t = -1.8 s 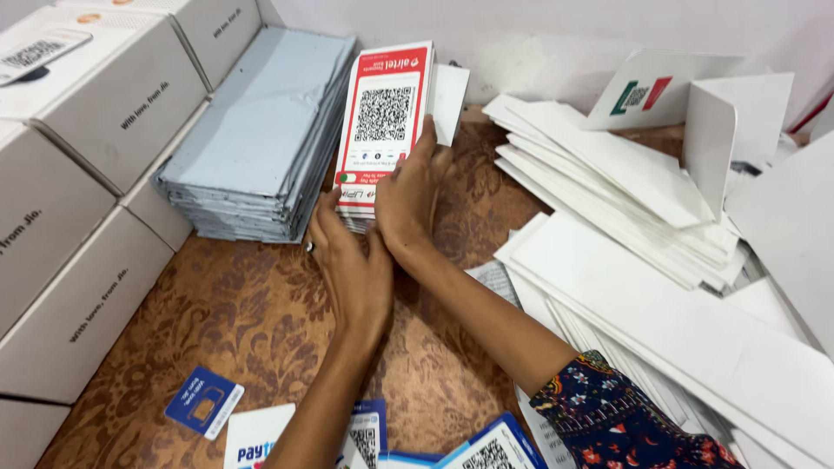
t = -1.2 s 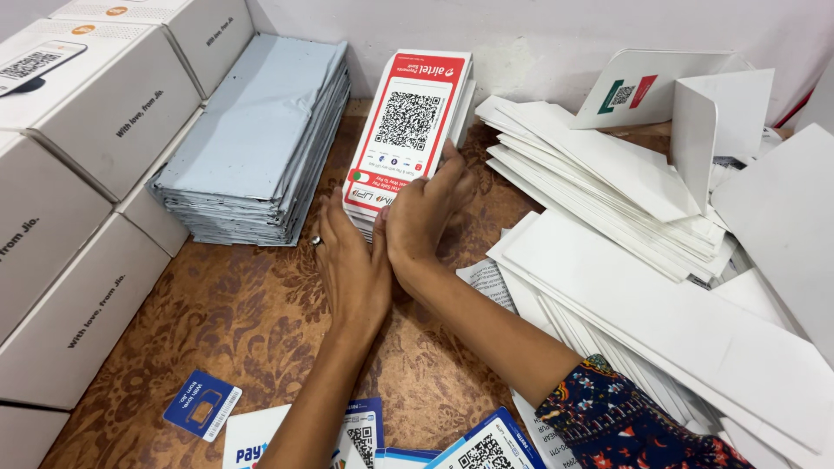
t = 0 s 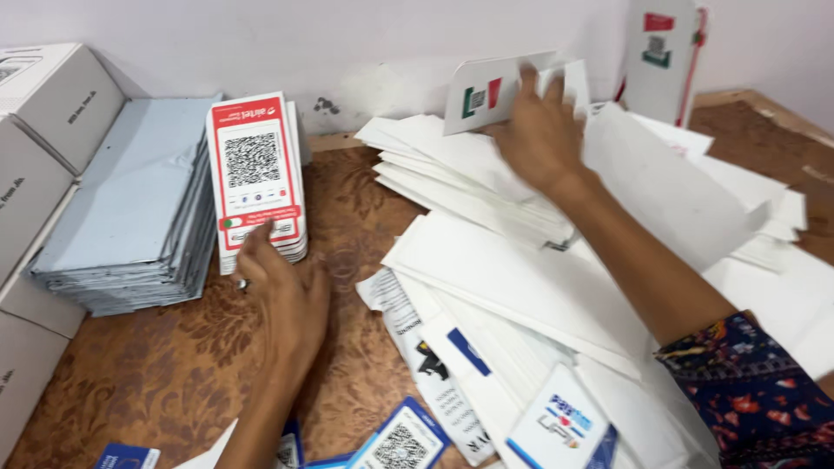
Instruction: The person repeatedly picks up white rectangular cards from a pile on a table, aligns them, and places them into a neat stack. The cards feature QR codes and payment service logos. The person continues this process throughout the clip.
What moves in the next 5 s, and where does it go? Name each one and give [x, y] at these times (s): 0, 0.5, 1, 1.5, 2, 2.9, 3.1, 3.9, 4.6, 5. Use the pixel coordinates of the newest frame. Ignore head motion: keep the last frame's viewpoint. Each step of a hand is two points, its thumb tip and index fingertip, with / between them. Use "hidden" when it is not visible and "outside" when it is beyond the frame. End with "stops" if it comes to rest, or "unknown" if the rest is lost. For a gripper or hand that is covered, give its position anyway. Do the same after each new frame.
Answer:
stack of red Airtel QR stands: [255, 176] [270, 253] stops
white folded card stand: [563, 94] [470, 222] [301, 154] [249, 147] [243, 157] [247, 157] [256, 157] [265, 171] stops
white folded stand with small QR label: [493, 91] [493, 91] [493, 91] [493, 91] [493, 91] [493, 91] [493, 91] [541, 92] [437, 230] [394, 213]
left hand: [320, 258]/[264, 218] [456, 237]/[413, 209] [278, 177]/[226, 136] [254, 227]/[222, 201] [296, 241]/[221, 199] [309, 228]/[209, 201] [307, 243]/[218, 198] [368, 244]/[378, 233] [404, 206]/[396, 186] [377, 201]/[327, 156]
right hand: [499, 128]/[522, 73] [543, 267]/[545, 211] [387, 202]/[392, 143] [297, 184]/[302, 138] [285, 227]/[299, 170] [276, 177]/[300, 149] [270, 176]/[302, 140] [489, 106]/[479, 99] [536, 320]/[482, 290] [453, 280]/[442, 198]

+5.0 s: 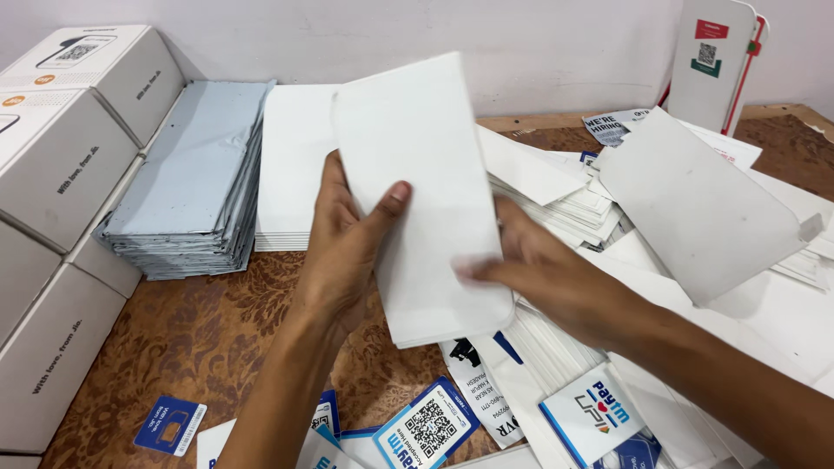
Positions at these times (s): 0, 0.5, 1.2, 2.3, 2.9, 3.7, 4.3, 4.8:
white folded stand with small QR label: [424, 202] [302, 97] [296, 133] [316, 143] stops
greyish white folded card stand: [695, 202] [695, 202] [695, 202] [695, 202] [663, 203] [433, 225] [479, 200] [496, 268]
white folded card stand with taped base: hidden hidden hidden hidden hidden [688, 155] [681, 219] [622, 265]
long white card: [362, 226] [362, 226] [362, 226] [401, 221] [442, 261] [436, 246] [429, 228] [429, 228]
left hand: [409, 189]/[362, 144] [268, 172]/[229, 141] [292, 206]/[249, 187] [326, 235]/[260, 205] [438, 263]/[379, 191] [471, 188]/[452, 162] [545, 201]/[528, 163] [579, 219]/[580, 197]
right hand: [476, 272]/[470, 192] [318, 110]/[348, 59] [317, 141]/[344, 98] [420, 268]/[403, 223] [741, 257]/[786, 275] [712, 163]/[701, 158] outside [655, 199]/[685, 114]

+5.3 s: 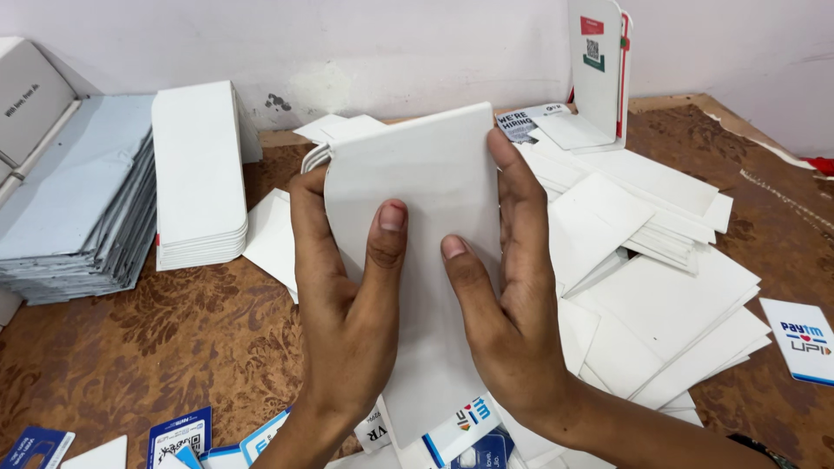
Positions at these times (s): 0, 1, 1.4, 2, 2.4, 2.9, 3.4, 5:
greyish white folded card stand: [404, 267] [287, 228] [179, 143] [184, 120] [200, 148] [206, 154] [210, 154] hidden
white folded card stand with taped base: [424, 261] [276, 225] [159, 135] [170, 109] [189, 141] [193, 146] [198, 147] [213, 154]
small bunch of red Airtel QR stands: [598, 68] [598, 68] [598, 68] [598, 68] [598, 68] [598, 68] [598, 68] [494, 294]
left hand: [392, 211]/[373, 184] [224, 236]/[220, 211] [134, 174]/[118, 164] [222, 198]/[139, 173] [242, 208]/[146, 189] [253, 226]/[156, 187] [244, 226]/[163, 192] [410, 147]/[475, 187]
right hand: [452, 251]/[501, 151] [346, 227]/[343, 148] [230, 134]/[232, 79] [231, 109]/[234, 60] [238, 147]/[247, 105] [250, 172]/[249, 143] [236, 207]/[261, 158] [550, 301]/[507, 296]

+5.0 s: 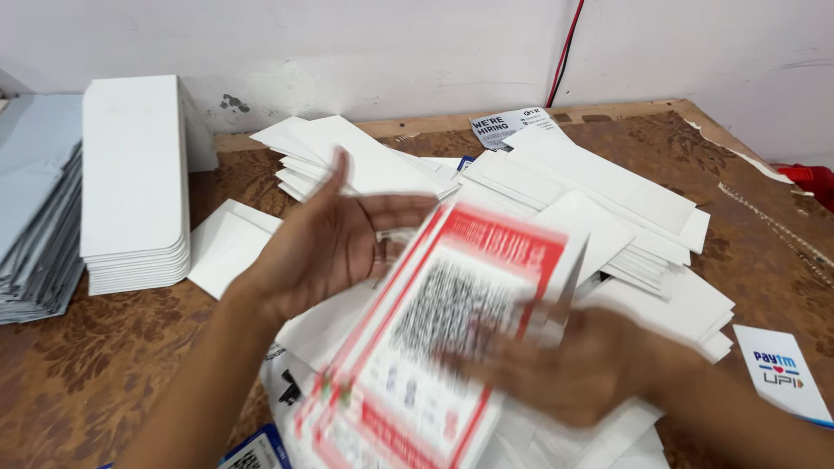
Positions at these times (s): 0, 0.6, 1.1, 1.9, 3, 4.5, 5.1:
small bunch of red Airtel QR stands: [443, 332] [417, 391] [390, 398] [82, 93] [87, 159] [83, 155] [124, 200]
bunch of long white cards: [358, 159] [358, 159] [358, 159] [358, 159] [358, 159] [358, 159] [383, 185]
long white card: [237, 250] [237, 250] [237, 250] [237, 250] [237, 250] [237, 250] [275, 311]
left hand: [348, 166]/[429, 206] [357, 269]/[321, 201] [340, 290]/[289, 212] outside [185, 264]/[86, 215] [214, 248]/[105, 222] [289, 261]/[252, 219]
right hand: [507, 337]/[458, 333] [512, 369]/[525, 270] [472, 393]/[501, 281] [175, 122]/[187, 28] [152, 190]/[183, 123] [104, 202]/[177, 119] [384, 205]/[425, 159]

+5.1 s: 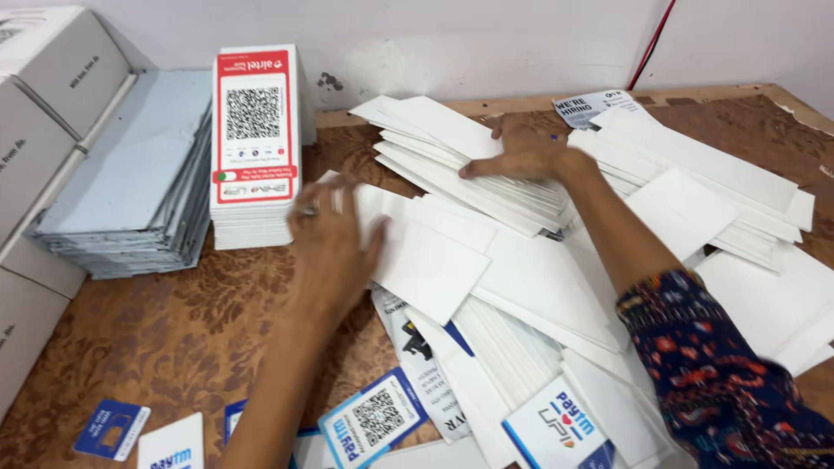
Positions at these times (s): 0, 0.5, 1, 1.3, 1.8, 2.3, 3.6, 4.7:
bunch of long white cards: [467, 156] [473, 223] [523, 337] [573, 330] [629, 296] [506, 332] [576, 365] [513, 389]
long white card: [404, 254] [553, 390] outside outside outside outside hidden hidden
left hand: [380, 224]/[346, 183] [523, 354]/[491, 289] [484, 367]/[454, 298] [451, 352]/[393, 267] [463, 354]/[426, 234] [325, 261]/[323, 182] outside/[609, 226] outside/[539, 184]
right hand: [464, 176]/[499, 136] [508, 262]/[517, 202] [586, 413]/[589, 305] [648, 409]/[660, 296] [734, 408]/[700, 258] [608, 425]/[560, 313] outside/[542, 411] outside/[518, 340]

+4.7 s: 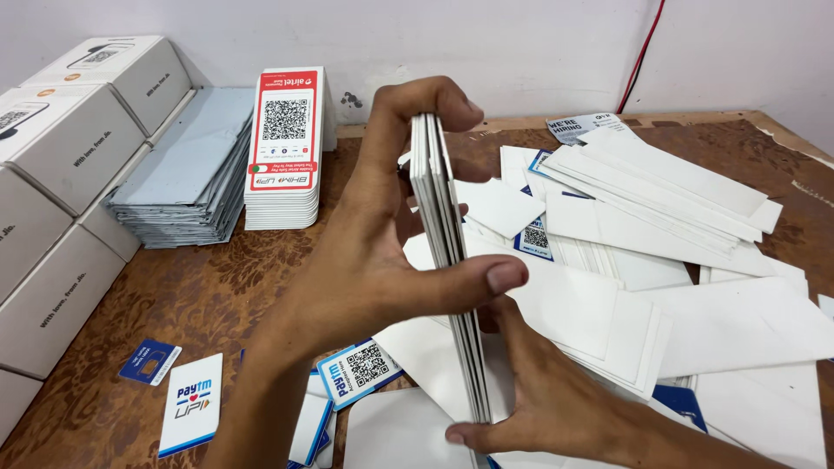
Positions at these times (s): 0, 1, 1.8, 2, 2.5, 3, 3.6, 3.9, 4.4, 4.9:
bunch of long white cards: [450, 267] [391, 256] [163, 148] [169, 123] [175, 131] stops
bunch of long white cards: [573, 310] [573, 310] [573, 310] [573, 310] [573, 310] [573, 310] [513, 280] [511, 298] [517, 322] [541, 297]
left hand: [521, 296]/[454, 108] [339, 155]/[311, 81] [122, 209]/[140, 207] [136, 221]/[149, 216] [152, 222]/[158, 218] [146, 229]/[139, 232] [392, 198]/[375, 173] [433, 301]/[416, 233] [414, 328]/[398, 241] [389, 253]/[383, 237]
right hand: [457, 440]/[487, 288] [454, 404]/[458, 262] [206, 166]/[201, 167] [189, 139]/[187, 137] [180, 151]/[211, 134] [166, 201]/[190, 145] [560, 354]/[579, 280] [595, 354]/[587, 303] [629, 442]/[582, 329] [674, 320]/[649, 309]

